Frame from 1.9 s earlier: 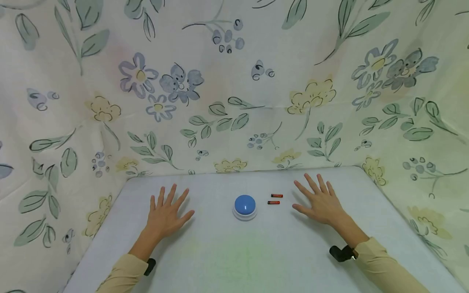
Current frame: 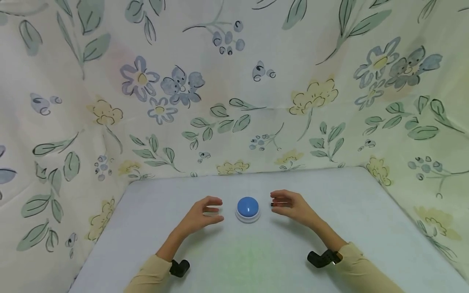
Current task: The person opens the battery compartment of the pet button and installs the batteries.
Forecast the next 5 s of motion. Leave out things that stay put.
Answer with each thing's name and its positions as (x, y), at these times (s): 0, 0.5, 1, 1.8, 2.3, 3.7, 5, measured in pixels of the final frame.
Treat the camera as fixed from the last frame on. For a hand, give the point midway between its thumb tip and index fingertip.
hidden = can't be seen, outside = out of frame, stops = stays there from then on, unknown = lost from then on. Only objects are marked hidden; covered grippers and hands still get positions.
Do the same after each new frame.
left hand: (221, 211) (233, 208) (241, 207) (245, 208) (248, 210) stops
right hand: (272, 204) (262, 207) (251, 208) (250, 208) (251, 211) (255, 210) (258, 209)

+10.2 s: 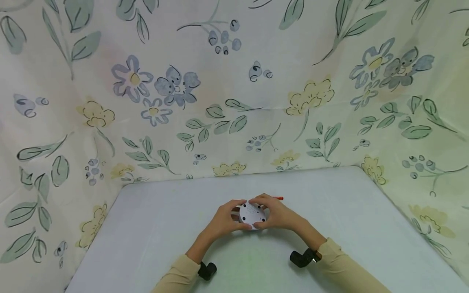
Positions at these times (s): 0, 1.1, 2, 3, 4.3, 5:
white battery cover: (252, 219) (254, 217) (255, 214) (255, 214) (255, 210) (268, 209)
right hand: (251, 216) (251, 215) (254, 218) (250, 218) (258, 211) (272, 211)

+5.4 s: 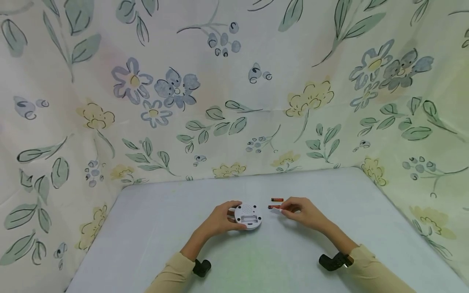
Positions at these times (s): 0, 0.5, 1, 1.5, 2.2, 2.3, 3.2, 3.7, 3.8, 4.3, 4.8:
white battery cover: (277, 211) (289, 214) (291, 224) (292, 228) stops
right hand: (281, 213) (292, 217) (294, 226) (294, 220) (292, 204) (291, 203) (281, 200) (283, 202) (283, 201) (288, 200) (288, 200)

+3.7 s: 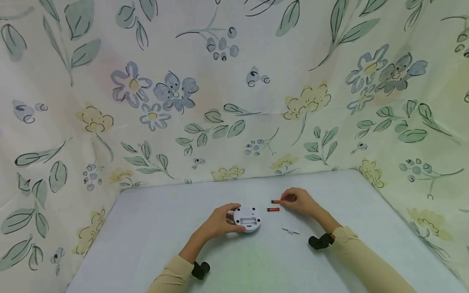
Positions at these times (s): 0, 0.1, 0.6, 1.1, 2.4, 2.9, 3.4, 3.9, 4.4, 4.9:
red and black battery: (277, 202) (278, 201) (282, 200) (282, 199) (269, 206) (263, 210) (258, 213) (256, 217) (249, 219) (249, 220)
right hand: (281, 204) (282, 204) (286, 202) (287, 203) (275, 210) (268, 212) (263, 215) (261, 218) (254, 220) (254, 221)

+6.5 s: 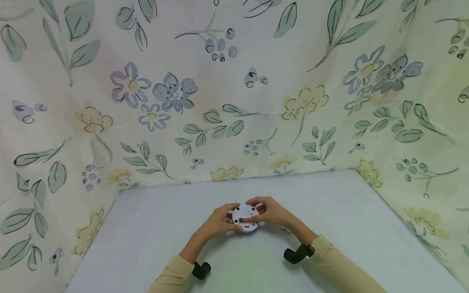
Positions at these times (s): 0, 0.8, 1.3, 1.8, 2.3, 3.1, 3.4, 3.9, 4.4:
red and black battery: hidden (271, 209) (271, 209) (271, 209) (273, 209) (270, 207) (266, 210) (260, 212) (255, 216)
right hand: (247, 213) (266, 208) (275, 208) (274, 209) (275, 212) (272, 211) (268, 212) (262, 215) (257, 219)

